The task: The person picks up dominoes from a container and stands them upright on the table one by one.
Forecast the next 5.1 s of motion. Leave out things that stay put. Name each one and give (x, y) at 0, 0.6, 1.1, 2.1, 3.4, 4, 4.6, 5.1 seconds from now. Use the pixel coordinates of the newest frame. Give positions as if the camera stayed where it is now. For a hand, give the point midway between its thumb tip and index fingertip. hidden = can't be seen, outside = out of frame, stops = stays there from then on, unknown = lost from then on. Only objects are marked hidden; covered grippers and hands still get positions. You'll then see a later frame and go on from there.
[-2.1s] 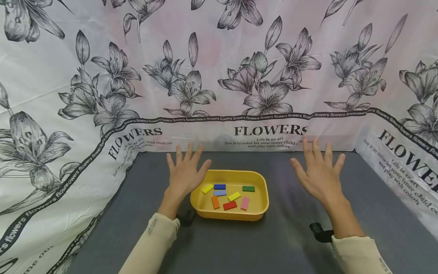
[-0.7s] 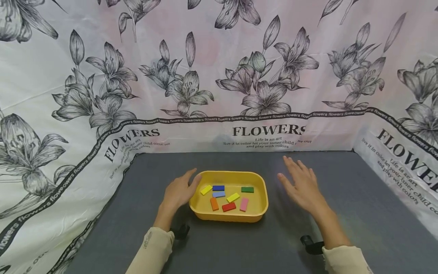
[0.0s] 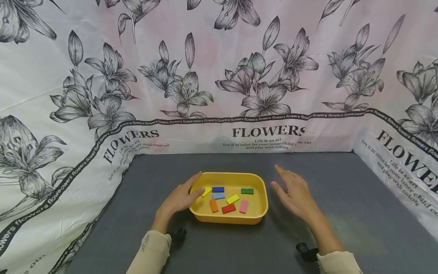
pink domino: (244, 206) (244, 206) (244, 206) (244, 205) (248, 196) (254, 179) (277, 172) (283, 183)
right hand: (276, 174) (265, 183) (254, 195) (250, 206) (245, 198) (254, 181) (279, 171) (284, 183)

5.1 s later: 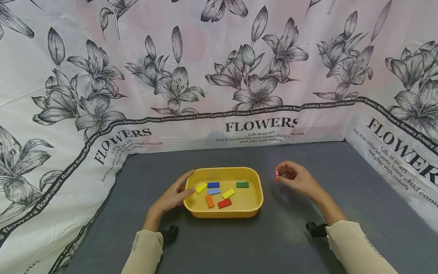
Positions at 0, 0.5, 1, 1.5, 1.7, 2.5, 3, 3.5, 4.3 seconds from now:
pink domino: (276, 176) (271, 188) stops
right hand: (278, 175) (273, 188) (273, 188) (273, 189) (273, 188) (276, 183) (273, 175) (260, 176) (245, 181)

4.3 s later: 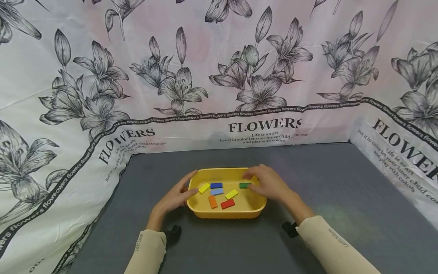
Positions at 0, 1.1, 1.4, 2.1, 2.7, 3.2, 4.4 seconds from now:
green domino: (245, 185) (241, 185) (240, 186) (240, 189) (239, 186) (250, 164) (284, 182)
right hand: (249, 182) (248, 185) (246, 187) (247, 189) (243, 187) (251, 166) (286, 183)

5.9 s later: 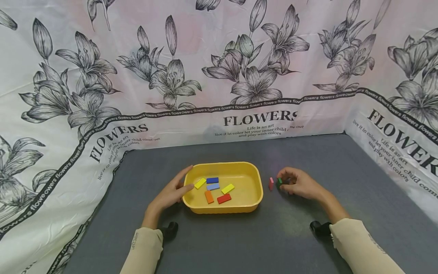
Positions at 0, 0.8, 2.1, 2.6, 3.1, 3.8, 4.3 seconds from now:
right hand: (281, 184) (281, 183) (281, 183) (281, 175) (267, 172) (235, 189) (227, 198)

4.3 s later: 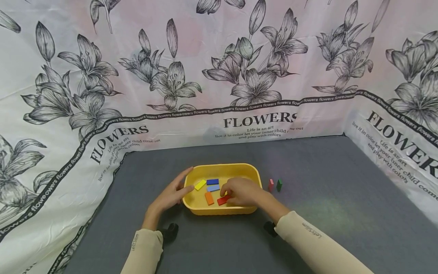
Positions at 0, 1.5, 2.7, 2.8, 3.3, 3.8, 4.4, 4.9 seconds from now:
red domino: (224, 200) (224, 197) (246, 166) (251, 165) (278, 161) (292, 173) (289, 183) (287, 184)
right hand: (228, 199) (226, 197) (248, 168) (253, 166) (280, 160) (292, 172) (289, 183) (288, 184)

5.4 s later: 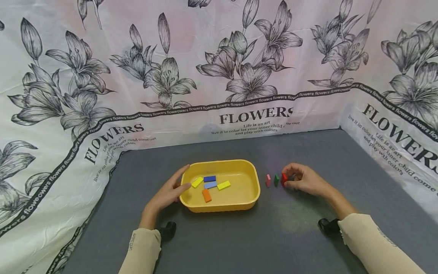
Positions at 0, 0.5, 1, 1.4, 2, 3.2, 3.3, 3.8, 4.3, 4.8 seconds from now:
right hand: (285, 179) (285, 179) (289, 173) (281, 162) (250, 166) (228, 184) (228, 184) (225, 184) (227, 187) (227, 189)

